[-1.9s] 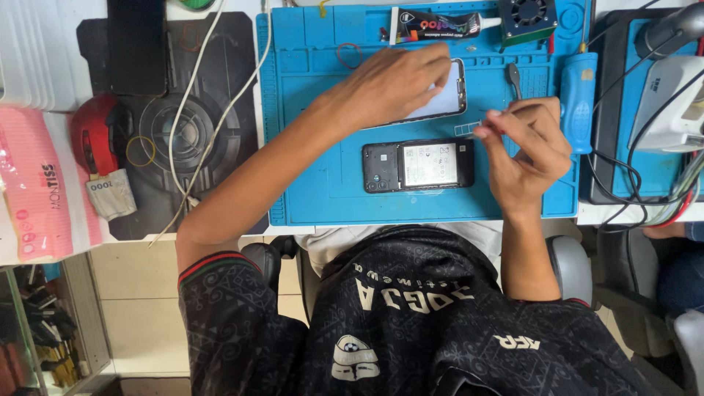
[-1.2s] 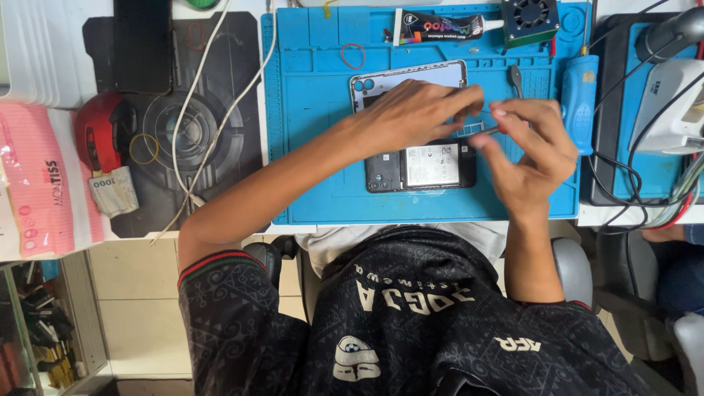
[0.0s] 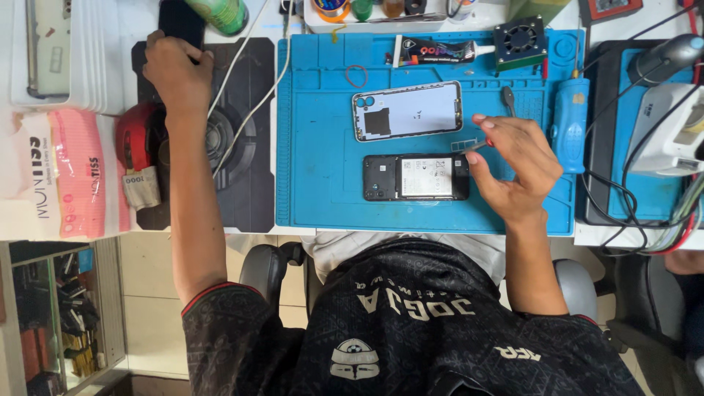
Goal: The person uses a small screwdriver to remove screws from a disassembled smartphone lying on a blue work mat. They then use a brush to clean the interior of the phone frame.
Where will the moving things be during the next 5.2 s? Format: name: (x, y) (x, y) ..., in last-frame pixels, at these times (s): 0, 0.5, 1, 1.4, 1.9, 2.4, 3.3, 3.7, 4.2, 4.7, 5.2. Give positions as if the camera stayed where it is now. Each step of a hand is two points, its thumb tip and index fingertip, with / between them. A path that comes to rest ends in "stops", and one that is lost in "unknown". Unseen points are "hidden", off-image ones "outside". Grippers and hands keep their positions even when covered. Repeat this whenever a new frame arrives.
small precision screwdriver with red cap: (480, 145) (476, 148) (473, 155) (477, 150) (478, 145) (469, 147) (477, 142) (497, 144) (484, 149) (476, 155) (488, 154)
left hand: (206, 58)/(197, 58) (198, 52)/(185, 56) (423, 157)/(411, 150) (451, 166)/(444, 158) (446, 174)/(443, 163) (449, 173)/(444, 163) (454, 173)/(440, 161) (454, 172)/(439, 162) (454, 173)/(440, 163) (455, 173)/(443, 164) (457, 179)/(455, 167)
right hand: (465, 147)/(483, 125) (462, 150)/(480, 129) (461, 157)/(475, 137) (478, 142)/(482, 124) (476, 144)/(481, 115) (467, 147)/(467, 125) (482, 149)/(484, 124) (504, 136)/(524, 113) (490, 141)/(505, 117) (482, 146)/(487, 130) (483, 153)/(501, 128)

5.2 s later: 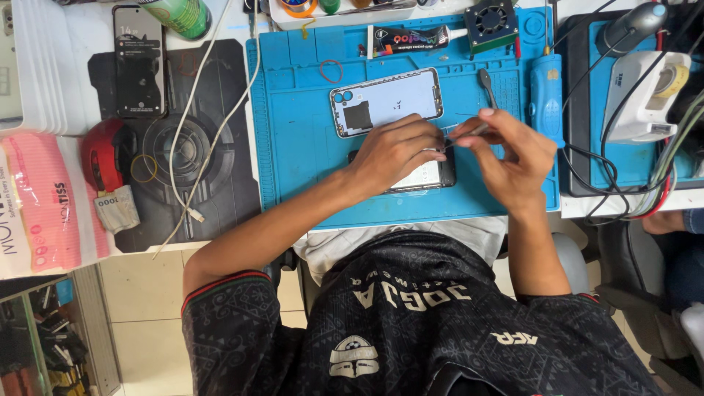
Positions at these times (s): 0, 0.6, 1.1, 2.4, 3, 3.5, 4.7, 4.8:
small precision screwdriver with red cap: (470, 133) (475, 123) (473, 119) (468, 126) (474, 125) (470, 128) (468, 129) (470, 124)
left hand: (442, 162)/(438, 150) (433, 149)/(433, 143) stops
right hand: (465, 134)/(481, 105) (471, 122)/(487, 90) (470, 122)/(479, 85) (471, 113)/(469, 97) (466, 117)/(480, 94) (468, 119)/(471, 99) (461, 117)/(468, 102) (473, 108)/(471, 85)

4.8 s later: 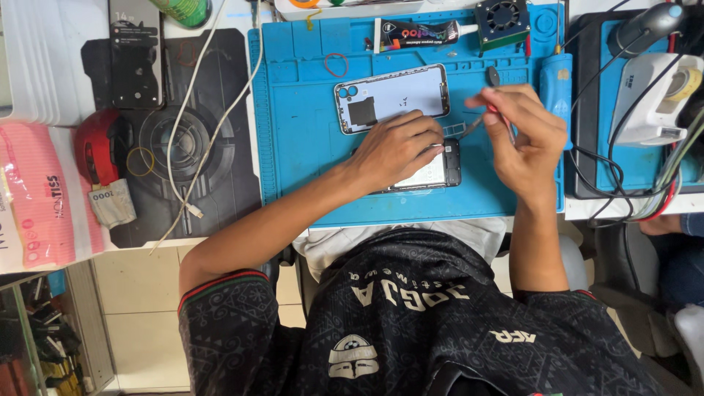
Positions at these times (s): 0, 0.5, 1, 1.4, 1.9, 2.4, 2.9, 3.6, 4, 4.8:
small precision screwdriver with red cap: (477, 123) (480, 125) (481, 124) (477, 128) (476, 123) (476, 128) (477, 125) (479, 126) (479, 123) (498, 125)
left hand: (440, 152)/(436, 146) (440, 153)/(437, 147) (440, 152)/(436, 148) (440, 153)/(436, 147) (440, 153)/(435, 149) (410, 106)/(410, 97) (404, 108)/(401, 103) (406, 107)/(398, 106) (407, 102)/(401, 100) (434, 131)/(435, 93)
right hand: (480, 107)/(480, 83) (480, 107)/(486, 91) (474, 121)/(486, 102) (475, 116)/(478, 98) (482, 112)/(480, 94) (460, 126)/(475, 108) (484, 115)/(488, 94) (479, 121)/(488, 101) (476, 124)/(486, 103) (513, 115)/(527, 99)

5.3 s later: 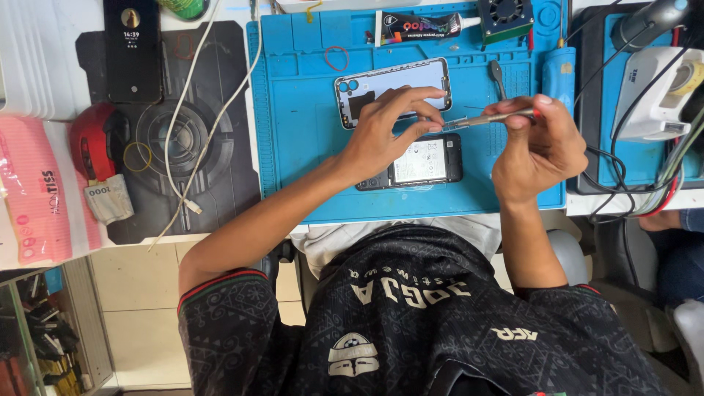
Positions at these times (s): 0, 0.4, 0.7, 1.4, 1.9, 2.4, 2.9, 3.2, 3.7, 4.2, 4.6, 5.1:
small precision screwdriver with red cap: (495, 118) (497, 121) (499, 121) (487, 118) (540, 128) (563, 129) (554, 132) (546, 131) (533, 119) (514, 120) (481, 129) (477, 131)
left hand: (436, 129)/(441, 92) (437, 133)/(444, 96) (436, 132)/(444, 96) (448, 140)/(456, 102) (470, 131)/(485, 88) (478, 127)/(490, 79) (474, 129)/(487, 80) (475, 131)/(488, 81) (466, 130)/(480, 88) (464, 135)/(477, 102) (455, 140)/(462, 134) (454, 143)/(459, 132)
right hand: (512, 113)/(533, 94) (514, 117)/(538, 101) (516, 118)/(542, 101) (476, 121)/(505, 90) (536, 123)/(588, 107) (562, 124)/(632, 109) (546, 131)/(619, 116) (537, 128)/(605, 109) (516, 114)/(589, 81) (502, 118)/(546, 93) (475, 129)/(491, 100) (472, 129)/(485, 103)

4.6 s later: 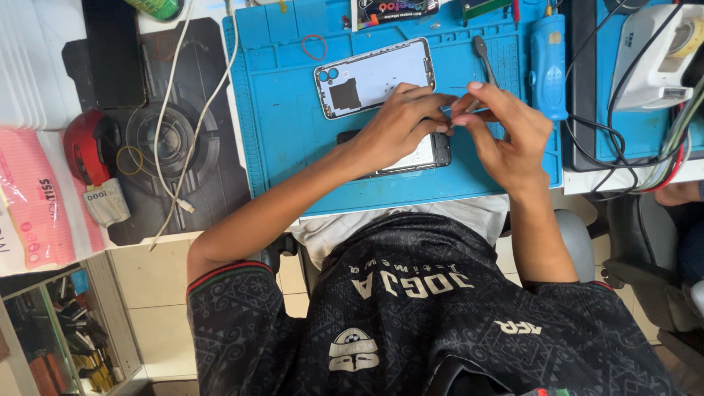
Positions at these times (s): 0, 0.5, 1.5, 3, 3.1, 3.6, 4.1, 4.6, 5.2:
small precision screwdriver with red cap: (466, 111) (462, 113) (462, 112) (463, 117) (462, 115) (455, 120) (465, 121) stops
left hand: (443, 125)/(451, 118) (444, 127)/(448, 116) (441, 131)/(451, 100) (392, 87)/(387, 82) (392, 86)/(387, 82) (392, 77)/(387, 75) (422, 114)/(417, 107) (434, 127)/(424, 113) (439, 127)/(432, 110)
right hand: (461, 111)/(473, 79) (458, 112)/(467, 82) (455, 117)/(461, 95) (448, 125)/(463, 100) (443, 115)/(460, 91) (459, 119)/(452, 103) (465, 100)/(468, 85) (462, 111)/(472, 94) (465, 111)/(474, 97)

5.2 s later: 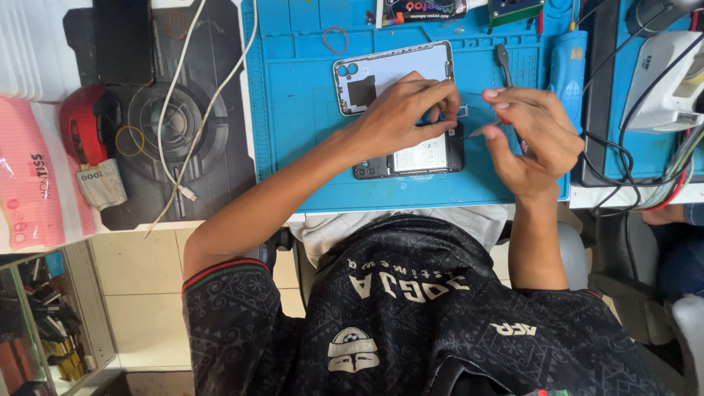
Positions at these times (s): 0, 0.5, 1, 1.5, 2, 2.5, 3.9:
left hand: (454, 132)/(450, 114) (454, 130)/(449, 113) (455, 130)/(452, 115) (454, 130)/(456, 113) (457, 131)/(455, 118) (454, 134)/(452, 123) (455, 133)/(468, 106)
right hand: (485, 119)/(497, 105) (505, 128)/(499, 112) (493, 122)/(498, 113) (499, 134)/(499, 117) (490, 130)/(498, 114) (475, 140)/(492, 121) (467, 134)/(483, 110)

